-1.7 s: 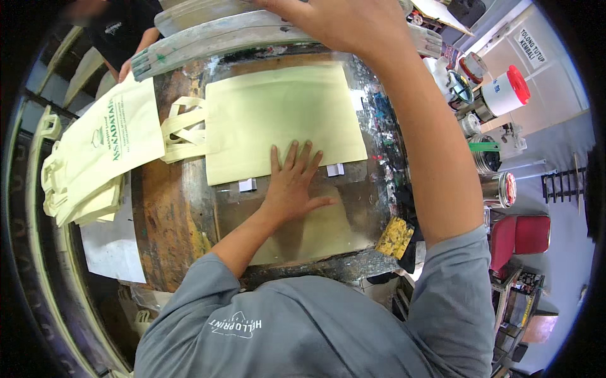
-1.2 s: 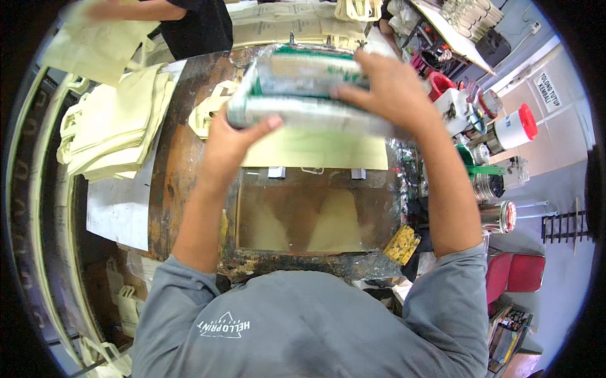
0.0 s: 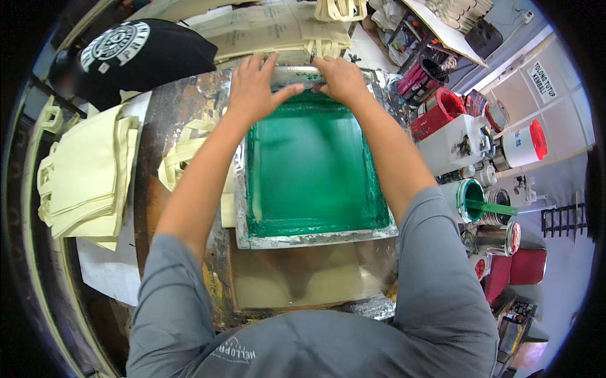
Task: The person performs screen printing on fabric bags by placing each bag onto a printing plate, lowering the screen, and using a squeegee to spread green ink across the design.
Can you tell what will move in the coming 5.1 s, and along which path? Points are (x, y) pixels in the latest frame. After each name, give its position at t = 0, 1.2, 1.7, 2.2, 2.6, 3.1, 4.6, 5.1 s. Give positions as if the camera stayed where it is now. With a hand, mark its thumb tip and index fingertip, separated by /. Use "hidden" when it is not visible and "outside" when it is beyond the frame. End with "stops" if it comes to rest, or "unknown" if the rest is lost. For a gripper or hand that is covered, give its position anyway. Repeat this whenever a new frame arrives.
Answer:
screen printing frame with green ink: (312, 163) (312, 163) (317, 163) (302, 123) (309, 105) (324, 99) (309, 159) (315, 165)
wooden squeegee: (298, 77) (312, 205) (315, 213) (316, 78) (319, 56) (316, 54) (303, 124) (309, 75)
cream fabric tote bag: (227, 198) (227, 198) (227, 198) (306, 174) (302, 175) (134, 154) hidden hidden
left hand: (298, 91)/(271, 65) (302, 208)/(273, 200) (263, 240)/(236, 215) (242, 207)/(214, 200) (204, 155)/(198, 152) (97, 155)/(80, 162) (277, 249)/(235, 207) (282, 138)/(250, 92)
right hand: (319, 89)/(318, 68) (337, 207)/(347, 192) (330, 231)/(348, 208) (359, 92)/(404, 69) (361, 70)/(408, 71) (374, 66)/(420, 70) (330, 142)/(333, 125) (332, 88)/(333, 67)

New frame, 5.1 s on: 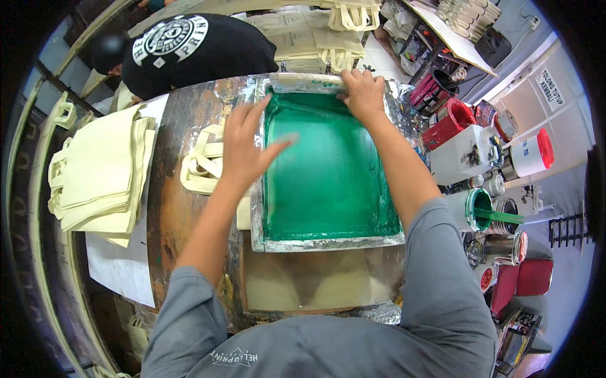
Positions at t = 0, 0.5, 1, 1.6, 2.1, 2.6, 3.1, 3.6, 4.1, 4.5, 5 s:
screen printing frame with green ink: (327, 168) (327, 168) (327, 168) (323, 151) (309, 127) (300, 109) (319, 95) (331, 170) (326, 167) (330, 173) (330, 173)
wooden squeegee: (320, 84) (317, 116) (323, 199) (325, 173) (317, 85) (305, 64) (309, 64) (325, 161) (323, 186) (314, 90) (318, 114)
cream fabric tote bag: (243, 210) (243, 210) (243, 210) (243, 210) (312, 183) (141, 165) (156, 206) (156, 206) hidden hidden hidden
cream fabric tote bag: hidden hidden hidden hidden hidden (318, 208) (324, 176) (240, 174) stops
left hand: (295, 146)/(264, 101) (308, 120)/(281, 115) (314, 212)/(286, 197) (269, 221)/(228, 185) (234, 196)/(225, 193) (77, 169)/(68, 176) (355, 255)/(350, 208) (281, 232)/(253, 193) (285, 252)/(247, 215) (277, 237)/(240, 194) (309, 117)/(282, 111)
right hand: (343, 97)/(343, 76) (340, 126)/(342, 105) (355, 210)/(352, 190) (351, 199)/(388, 173) (363, 89)/(407, 82) (353, 68)/(402, 64) (347, 37)/(408, 73) (358, 184)/(374, 156) (351, 195)/(355, 179) (338, 102)/(340, 79) (341, 125)/(341, 102)

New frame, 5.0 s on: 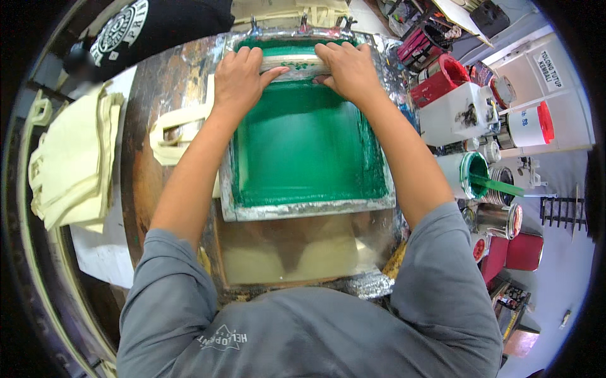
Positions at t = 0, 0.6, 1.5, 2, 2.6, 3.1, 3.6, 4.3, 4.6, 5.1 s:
screen printing frame with green ink: (305, 132) (305, 132) (275, 70) (276, 57) (314, 54) (303, 110) (302, 116) (305, 125) stops
wooden squeegee: (295, 66) (301, 162) (286, 9) (266, 2) outside (298, 106) (303, 165) (292, 37) (297, 51) (300, 162)
cream fabric tote bag: (194, 123) (194, 123) (286, 139) (120, 123) (58, 106) (58, 106) hidden hidden hidden hidden
cream fabric tote bag: hidden hidden hidden (287, 162) (301, 129) (209, 127) stops
left hand: (285, 69)/(255, 64) (277, 193)/(243, 164) (212, 160)/(202, 158) (50, 159)/(50, 157) (344, 225)/(337, 172) (245, 180)/(209, 140) (265, 219)/(220, 177) (291, 51)/(264, 15) (291, 55)/(260, 50) (289, 169)/(260, 157)
right hand: (321, 78)/(321, 53) (332, 176)/(336, 152) (339, 5)/(402, 14) outside outside/(406, 17) (340, 129)/(363, 90) (335, 171)/(340, 155) (316, 45)/(322, 26) (319, 63)/(323, 43) (331, 173)/(331, 147)

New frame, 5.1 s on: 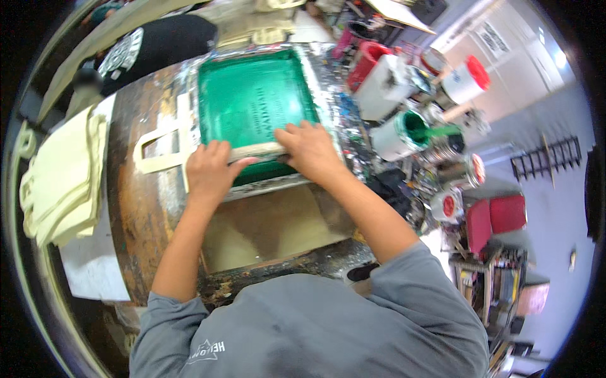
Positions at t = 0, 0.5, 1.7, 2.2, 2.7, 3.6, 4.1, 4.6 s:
screen printing frame with green ink: (258, 115) (266, 114) (241, 33) (239, 34) (237, 40) (236, 41) (244, 43) (238, 50)
wooden squeegee: (258, 152) (252, 164) (228, 2) outside outside (234, 10) (251, 9) (241, 15)
cream fabric tote bag: (184, 132) (184, 132) (134, 136) (87, 137) (87, 137) hidden hidden hidden
bunch of blank cream tote bags: hidden hidden hidden hidden (59, 173) (63, 157) (64, 160) (63, 162)
left hand: (249, 158)/(224, 152) (215, 206)/(188, 183) (55, 150)/(55, 150) (81, 224)/(70, 220) (76, 188)/(72, 176) (77, 183)/(75, 175) (78, 189)/(75, 176) (75, 183)/(73, 174)
right hand: (286, 160)/(281, 135) (276, 170)/(279, 151) outside outside outside (269, 3)/outside (286, 3)/outside (282, 8)/(308, 2)

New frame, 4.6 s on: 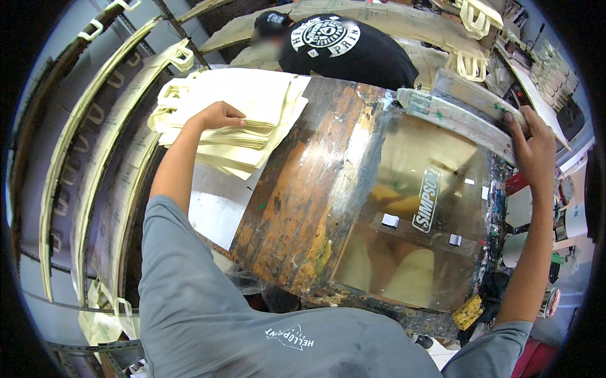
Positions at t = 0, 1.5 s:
screen printing frame with green ink: (464, 123) (490, 123)
wooden squeegee: (478, 97) (488, 90)
bunch of blank cream tote bags: (239, 99) (428, 176)
left hand: (242, 124)/(241, 116) (436, 221)/(448, 211)
right hand: (510, 115)/(521, 115) (503, 89)/(515, 113)

